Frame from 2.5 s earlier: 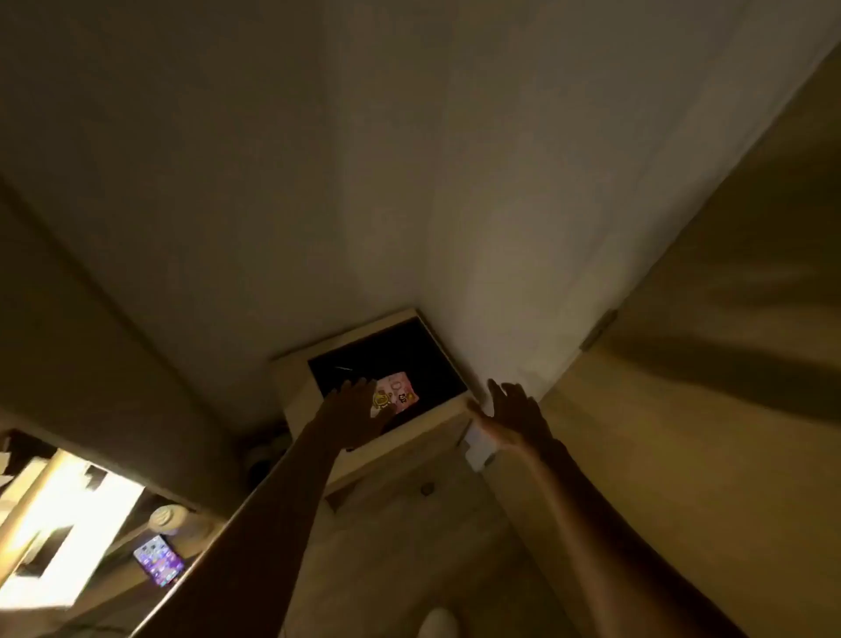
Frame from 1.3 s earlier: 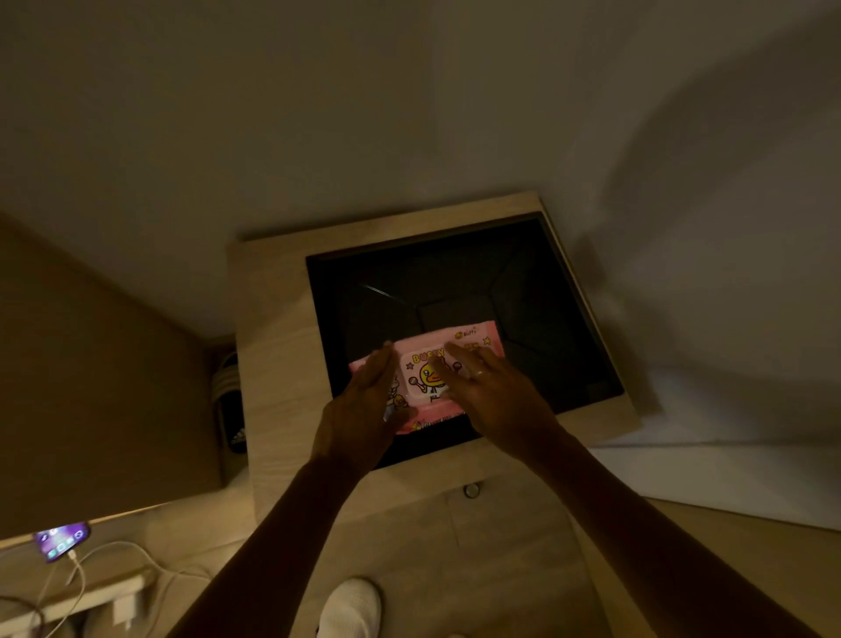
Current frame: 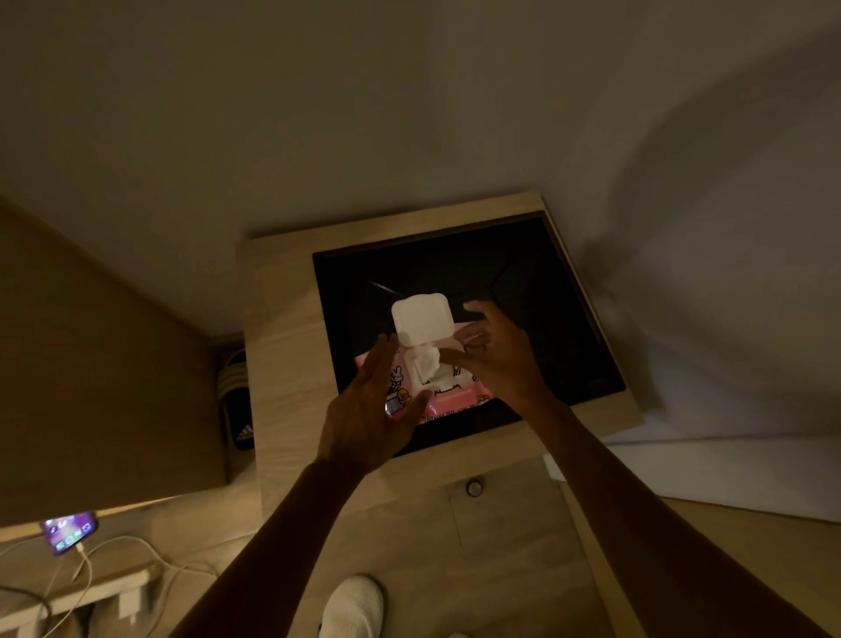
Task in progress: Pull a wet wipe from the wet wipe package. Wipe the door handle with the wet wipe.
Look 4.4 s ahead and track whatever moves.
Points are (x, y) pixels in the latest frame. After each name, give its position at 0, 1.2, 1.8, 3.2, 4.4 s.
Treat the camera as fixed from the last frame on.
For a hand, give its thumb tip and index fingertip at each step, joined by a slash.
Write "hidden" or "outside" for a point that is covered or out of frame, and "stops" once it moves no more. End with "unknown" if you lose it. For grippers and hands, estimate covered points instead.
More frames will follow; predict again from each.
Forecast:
pink wet wipe package with flip lid: (430, 374) (430, 372) (449, 372) (467, 349) (467, 349)
white wet wipe: (426, 362) (433, 367) (469, 361) hidden hidden
left hand: (431, 395)/(393, 334) (417, 372)/(406, 342) (423, 379)/(409, 331) unknown
right hand: (435, 352)/(464, 303) (437, 366)/(441, 363) (500, 322)/(496, 323) unknown

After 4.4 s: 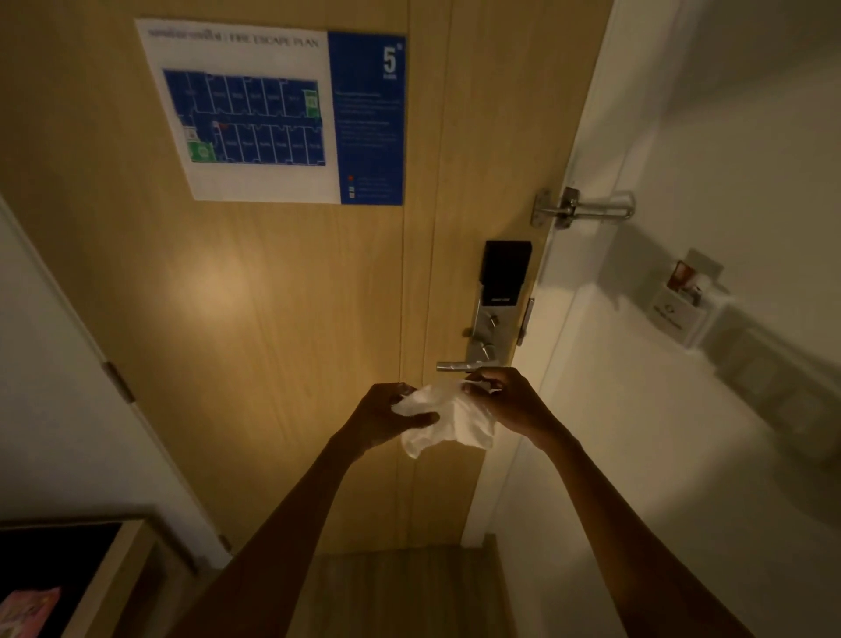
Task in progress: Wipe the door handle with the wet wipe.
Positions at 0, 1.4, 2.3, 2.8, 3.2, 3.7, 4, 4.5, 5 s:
white wet wipe: (447, 418) (481, 381) (484, 376) (478, 383) (482, 376) (478, 373) (484, 374) (483, 368) (478, 373)
left hand: (435, 413)/(427, 404) (434, 363)/(438, 364) (430, 346)/(446, 368) (431, 347)/(447, 367) (429, 346)/(447, 366) (427, 344)/(447, 362) (430, 344)/(449, 363) (424, 344)/(447, 361) (422, 344)/(443, 362)
right hand: (464, 387)/(465, 383) (482, 359)/(491, 334) (479, 364)/(489, 355) (484, 384)/(479, 359) (483, 366)/(485, 349) (483, 361)/(488, 358) (483, 364)/(485, 357) (479, 370)/(476, 359) (479, 374)/(477, 359)

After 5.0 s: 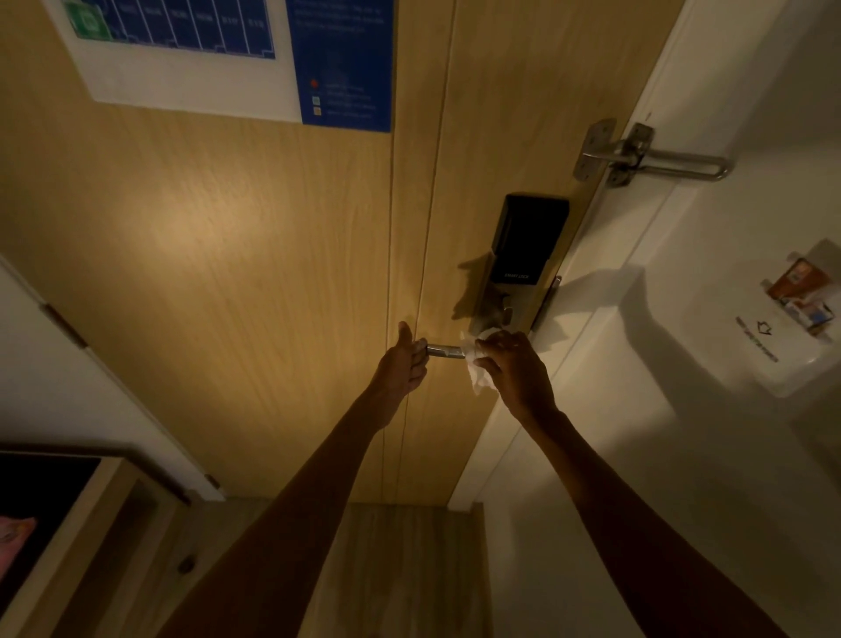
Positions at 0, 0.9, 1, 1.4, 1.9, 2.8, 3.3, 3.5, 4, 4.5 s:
white wet wipe: (477, 363) (447, 372) (447, 372) (450, 373) (455, 373) (457, 381) (438, 374) (451, 381) (445, 380) (440, 377)
left hand: (408, 323)/(432, 349) (394, 330)/(428, 351) (394, 331)/(427, 352) (392, 330)/(428, 352) (396, 329)/(426, 351) (394, 320)/(432, 353) (386, 319)/(422, 346) (382, 313)/(425, 349) stops
right hand: (477, 364)/(478, 345) (438, 354)/(444, 341) (435, 348)/(445, 335) (445, 363)/(444, 347) (451, 363)/(451, 349) (445, 353)/(447, 343) (431, 354)/(433, 346) (429, 351)/(437, 355) (428, 349)/(433, 348) (425, 350)/(433, 343)

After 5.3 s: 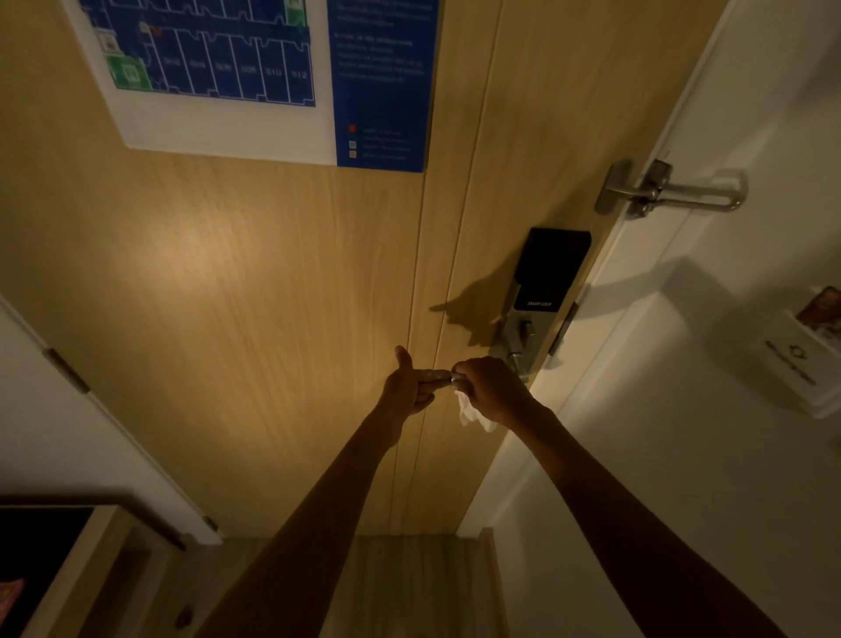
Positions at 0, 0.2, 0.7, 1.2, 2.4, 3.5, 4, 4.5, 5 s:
white wet wipe: (470, 408) (461, 392) (479, 412) (470, 402) (473, 395) (481, 406) (494, 405) (478, 394) (505, 400)
left hand: (401, 349)/(448, 376) (400, 349)/(446, 377) (400, 349)/(447, 377) (407, 352)/(450, 377) (418, 349)/(450, 377) (417, 351)/(454, 378) (416, 352)/(454, 375) (418, 354)/(458, 377) (414, 345)/(459, 375)
right hand: (452, 380)/(456, 373) (453, 388)/(453, 378) (452, 383)/(460, 381) (455, 384)/(458, 377) (465, 393)/(466, 380) (469, 379)/(472, 378) (480, 385)/(481, 380) (476, 394)/(478, 384) (503, 401)/(506, 382)

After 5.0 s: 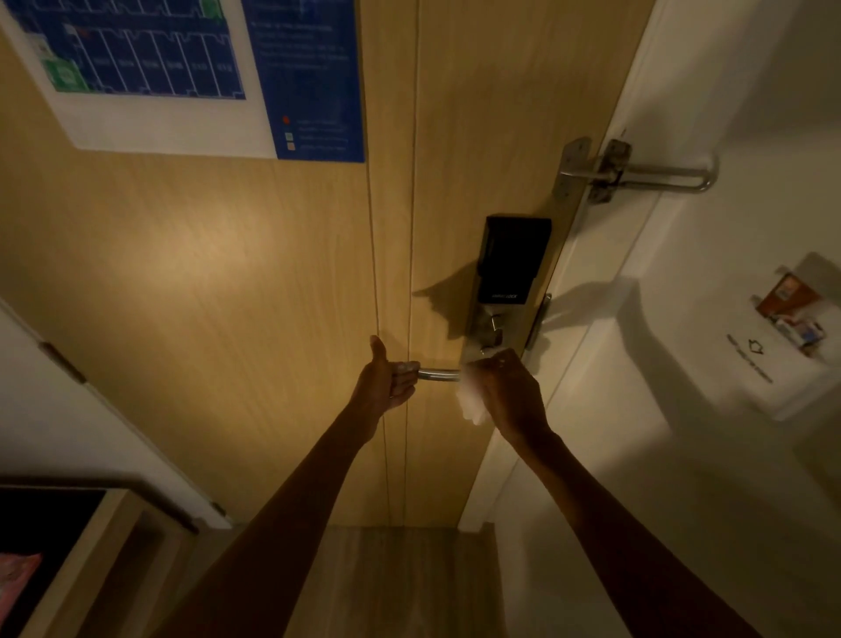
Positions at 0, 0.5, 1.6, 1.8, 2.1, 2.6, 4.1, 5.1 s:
white wet wipe: (472, 395) (486, 393) (491, 398) (482, 395) (476, 413) (477, 402) (437, 397) (420, 397)
right hand: (470, 396)/(472, 377) (492, 376)/(491, 358) (486, 381)/(484, 366) (481, 382)/(482, 367) (465, 385)/(466, 374) (480, 400)/(482, 375) (442, 392)/(446, 374) (423, 391)/(430, 375)

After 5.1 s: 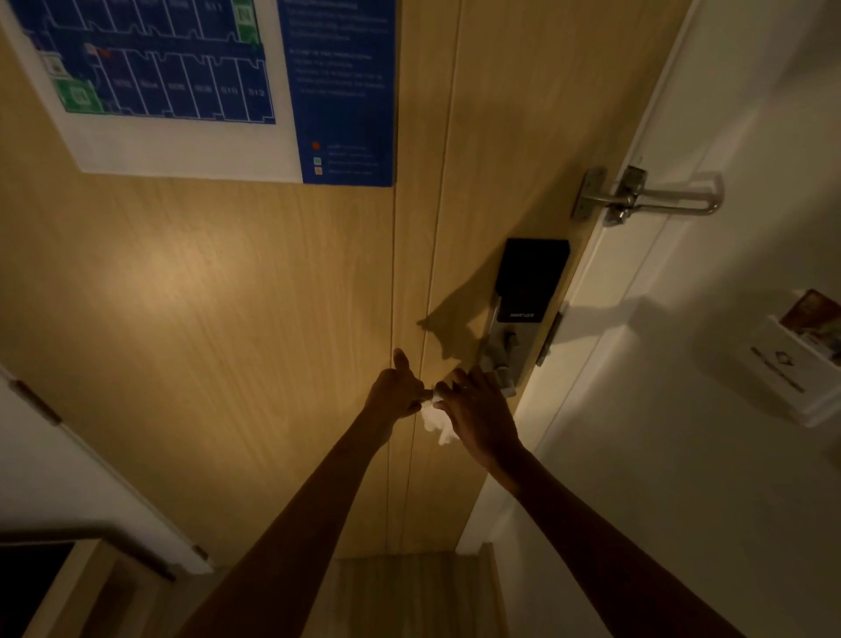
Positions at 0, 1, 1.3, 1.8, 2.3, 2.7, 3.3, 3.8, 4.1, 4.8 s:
white wet wipe: (436, 420) (467, 424) (459, 421) (473, 418) (495, 415) (480, 418) (466, 420) (456, 419) stops
left hand: (404, 352)/(427, 387) (402, 350)/(436, 389) (417, 358)/(438, 389) (434, 400)/(443, 389) (439, 395)/(440, 387) (436, 403)/(440, 391) (432, 395)/(440, 387) (423, 397)/(429, 393) (425, 379)/(432, 390) (402, 360)/(435, 392)
right hand: (439, 413)/(445, 397) (471, 413)/(474, 400) (467, 418)/(469, 399) (474, 413)/(474, 400) (493, 431)/(491, 398) (480, 417)/(479, 400) (460, 405)/(460, 397) (450, 401)/(450, 390) stops

